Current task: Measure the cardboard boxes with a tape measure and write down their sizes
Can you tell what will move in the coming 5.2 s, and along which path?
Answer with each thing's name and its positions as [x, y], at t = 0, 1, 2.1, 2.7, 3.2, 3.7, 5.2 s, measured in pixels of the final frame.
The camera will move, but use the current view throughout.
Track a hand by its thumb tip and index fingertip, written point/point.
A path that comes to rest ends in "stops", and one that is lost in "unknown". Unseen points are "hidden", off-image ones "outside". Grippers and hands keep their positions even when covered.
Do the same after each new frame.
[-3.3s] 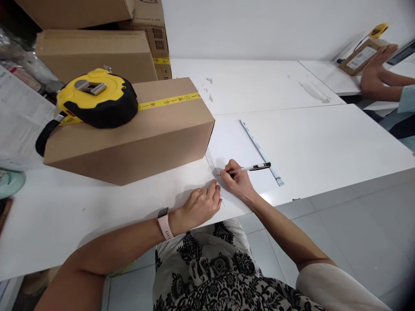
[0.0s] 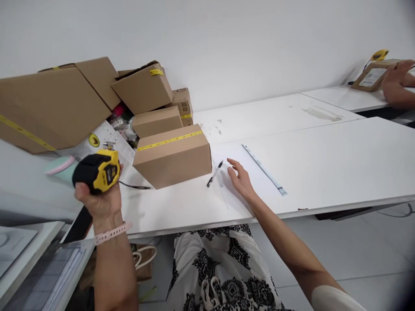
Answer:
yellow and black tape measure: hidden [132, 163] [169, 161] [179, 152] [127, 165] [122, 168] [105, 178]
cardboard box with yellow tape: [174, 156] [179, 169] [176, 171] stops
right hand: [230, 170]/[227, 162] [209, 142]/[206, 138] [217, 145]/[212, 148] [189, 140]/[201, 151] [207, 141]/[217, 150] [198, 146]/[201, 146] [193, 151]/[187, 153]

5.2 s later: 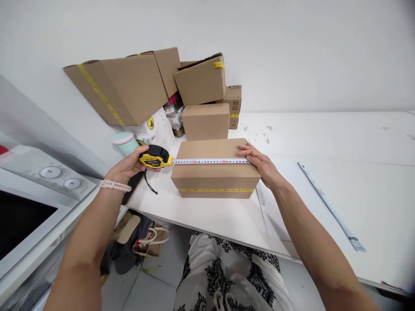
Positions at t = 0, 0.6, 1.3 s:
yellow and black tape measure: [155, 157] [203, 261] [271, 246]
left hand: [152, 146]/[155, 153] [190, 300]/[214, 231] [293, 261]/[280, 238]
right hand: [245, 155]/[237, 155] [257, 124]/[255, 128] [234, 134]/[234, 139]

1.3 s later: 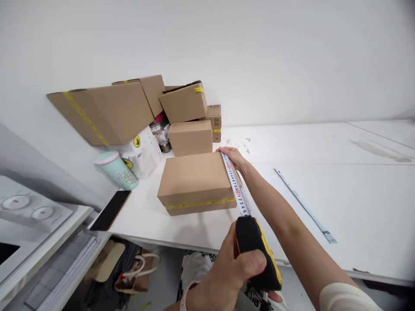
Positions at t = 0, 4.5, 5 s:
yellow and black tape measure: [257, 251] [296, 307] [198, 176]
left hand: [267, 257]/[261, 240] outside/[278, 240] [208, 187]/[197, 150]
right hand: [217, 148]/[217, 152] [269, 200]/[256, 203] [290, 198]/[285, 194]

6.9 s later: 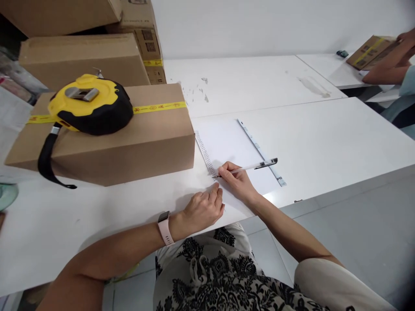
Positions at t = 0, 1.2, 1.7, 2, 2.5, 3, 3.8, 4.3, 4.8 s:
black and clear pen: [248, 168] [242, 177] [241, 176] [242, 176] stops
left hand: [222, 202]/[220, 188] [215, 201]/[216, 197] stops
right hand: [218, 168]/[221, 175] [215, 182]/[223, 185] [215, 183]/[223, 185] [215, 181]/[225, 184] [215, 182]/[224, 184] [216, 181]/[224, 184] stops

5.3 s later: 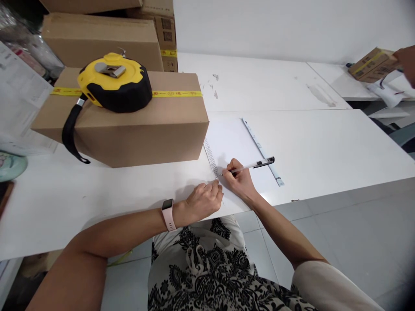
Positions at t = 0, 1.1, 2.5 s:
yellow and black tape measure: [115, 83] [115, 83] outside
cardboard box with yellow tape: [125, 119] [125, 119] [143, 124]
black and clear pen: [250, 167] [224, 165] [214, 173]
left hand: [217, 191]/[219, 186] [221, 187]/[228, 181] outside
right hand: [223, 171]/[230, 175] [237, 160]/[226, 150] [201, 149]/[196, 122]

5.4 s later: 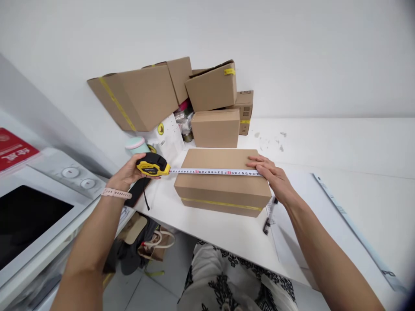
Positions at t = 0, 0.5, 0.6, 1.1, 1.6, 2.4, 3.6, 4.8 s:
yellow and black tape measure: [152, 165] [154, 162] [153, 161] [171, 260] [271, 263] [281, 296] [150, 240] [178, 191]
left hand: [147, 156]/[153, 160] [153, 150]/[157, 155] [150, 150]/[156, 155] [155, 255]/[181, 227] [280, 279]/[274, 235] outside/[267, 244] [148, 247]/[155, 205] [184, 204]/[174, 168]
right hand: [255, 164]/[247, 166] [254, 165]/[246, 165] [255, 164]/[246, 166] [272, 141]/[259, 150] [241, 146]/[240, 151] [239, 148]/[240, 153] [273, 176]/[264, 179] [242, 164]/[241, 161]

